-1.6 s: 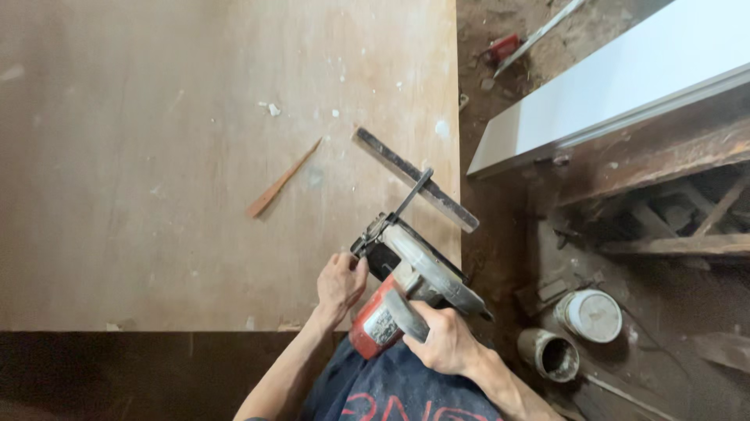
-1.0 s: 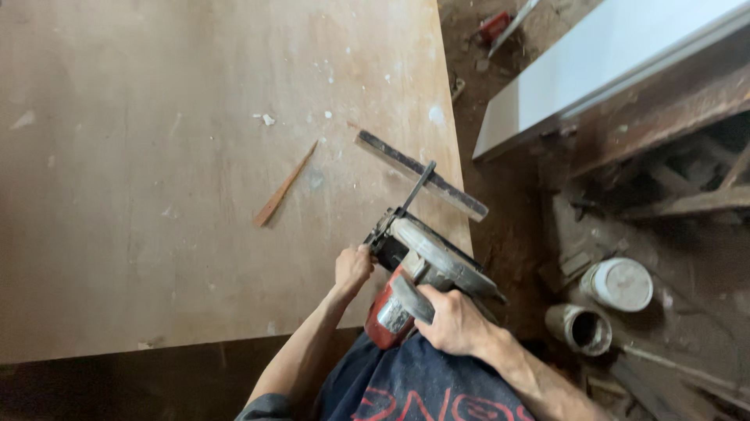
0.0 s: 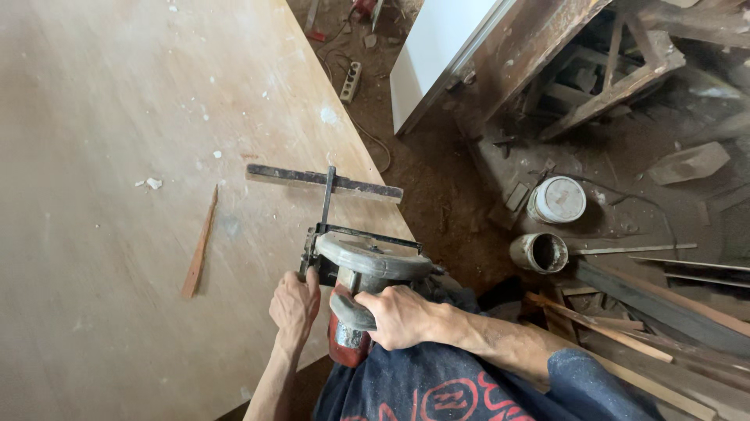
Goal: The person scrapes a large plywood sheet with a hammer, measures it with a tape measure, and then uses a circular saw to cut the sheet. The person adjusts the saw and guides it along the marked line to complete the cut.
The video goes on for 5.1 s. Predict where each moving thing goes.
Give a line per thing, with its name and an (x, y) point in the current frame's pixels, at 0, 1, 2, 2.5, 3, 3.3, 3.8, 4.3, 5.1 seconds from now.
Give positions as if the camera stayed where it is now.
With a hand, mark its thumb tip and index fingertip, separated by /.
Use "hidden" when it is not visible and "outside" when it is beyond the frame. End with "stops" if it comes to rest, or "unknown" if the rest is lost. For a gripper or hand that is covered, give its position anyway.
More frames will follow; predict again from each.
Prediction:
red and grey circular saw with edge guide: (361, 271) (357, 286) (380, 279) (456, 294) (490, 315) (450, 314) (416, 295) stops
left hand: (311, 270)/(301, 282) (323, 197)/(323, 208) (313, 269)/(328, 275) (388, 267)/(390, 275) (409, 296)/(404, 300) (380, 288)/(375, 278) (369, 270)/(368, 264) stops
right hand: (371, 333)/(363, 306) (366, 343)/(352, 324) (379, 336)/(372, 309) (460, 337)/(460, 308) (507, 350)/(506, 324) (456, 339)/(459, 316) (412, 329)/(417, 306) stops

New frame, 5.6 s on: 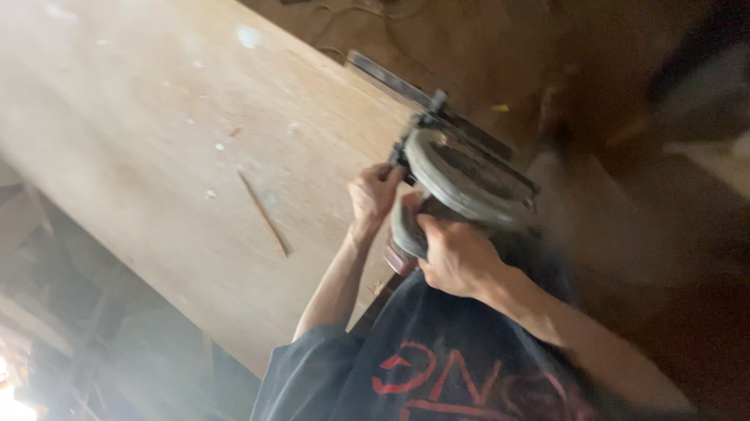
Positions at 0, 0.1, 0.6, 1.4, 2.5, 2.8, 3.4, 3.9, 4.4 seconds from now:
red and grey circular saw with edge guide: (449, 189) (449, 191) (444, 189) (447, 188) (451, 190) (452, 189) (452, 188) (450, 186) (436, 178)
left hand: (400, 168)/(393, 166) (399, 168)/(394, 166) (399, 170)/(397, 157) (402, 151)/(410, 164) (403, 154)/(364, 131) (403, 152)/(363, 128) (403, 153)/(363, 128) (402, 151)/(362, 128) (391, 144)/(350, 121)
right hand: (418, 256)/(422, 228) (419, 256)/(422, 226) (416, 256)/(419, 218) (415, 263)/(421, 220) (424, 257)/(427, 229) (424, 256)/(426, 226) (421, 255)/(425, 228) (417, 252)/(423, 225) (403, 243)/(409, 215)

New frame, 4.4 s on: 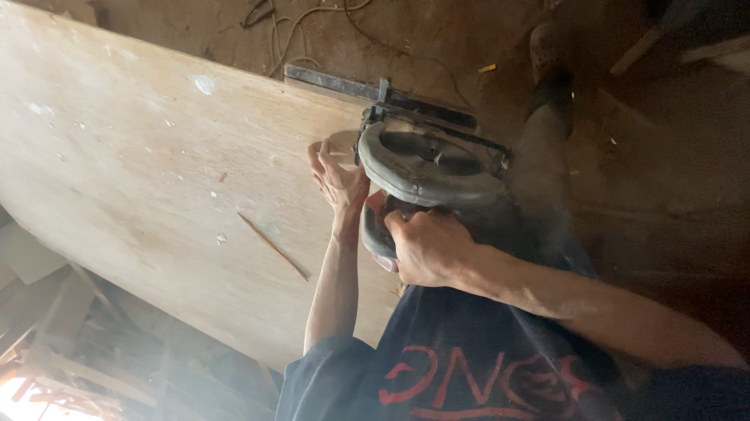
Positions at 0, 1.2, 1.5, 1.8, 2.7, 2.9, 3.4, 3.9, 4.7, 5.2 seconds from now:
red and grey circular saw with edge guide: (420, 178) (375, 157) (362, 153) (346, 142) (278, 127) (287, 132) (283, 126) (278, 125) hidden hidden
left hand: (369, 152)/(324, 141) (334, 140)/(284, 128) (322, 138)/(273, 123) (307, 131)/(259, 118) (251, 112)/(214, 106) (257, 115)/(220, 116) (266, 95)/(282, 98) (265, 107)/(278, 107) (462, 188)/(432, 168) (495, 104)/(493, 93)
right hand: (398, 258)/(397, 228) (343, 234)/(345, 207) (329, 227)/(335, 204) (313, 217)/(318, 193) (255, 195)/(256, 176) (251, 193)/(256, 181) (248, 194)/(237, 161) (244, 200)/(242, 178) unknown

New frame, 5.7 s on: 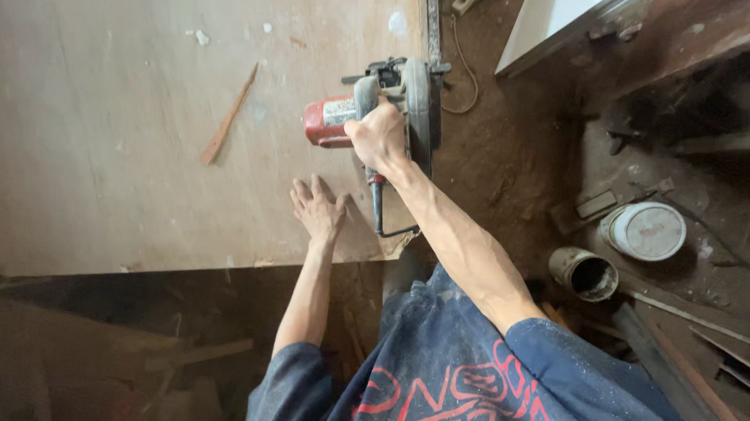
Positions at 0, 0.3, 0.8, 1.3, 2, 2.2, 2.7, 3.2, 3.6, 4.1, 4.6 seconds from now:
red and grey circular saw with edge guide: (389, 115) (388, 108) (388, 102) (386, 89) (386, 69) (386, 69) (381, 48) (376, 26) (372, 7) outside outside
left hand: (346, 199)/(315, 177) (358, 195)/(316, 164) (358, 201)/(318, 166) (356, 208)/(319, 168) (356, 207)/(319, 167) (355, 207)/(318, 167) (398, 213)/(378, 182) (404, 190)/(365, 153) stops
right hand: (353, 122)/(362, 108) (353, 122)/(359, 107) (352, 113)/(361, 104) (350, 93)/(358, 97) (348, 71)/(359, 82) (348, 68)/(354, 75) unknown

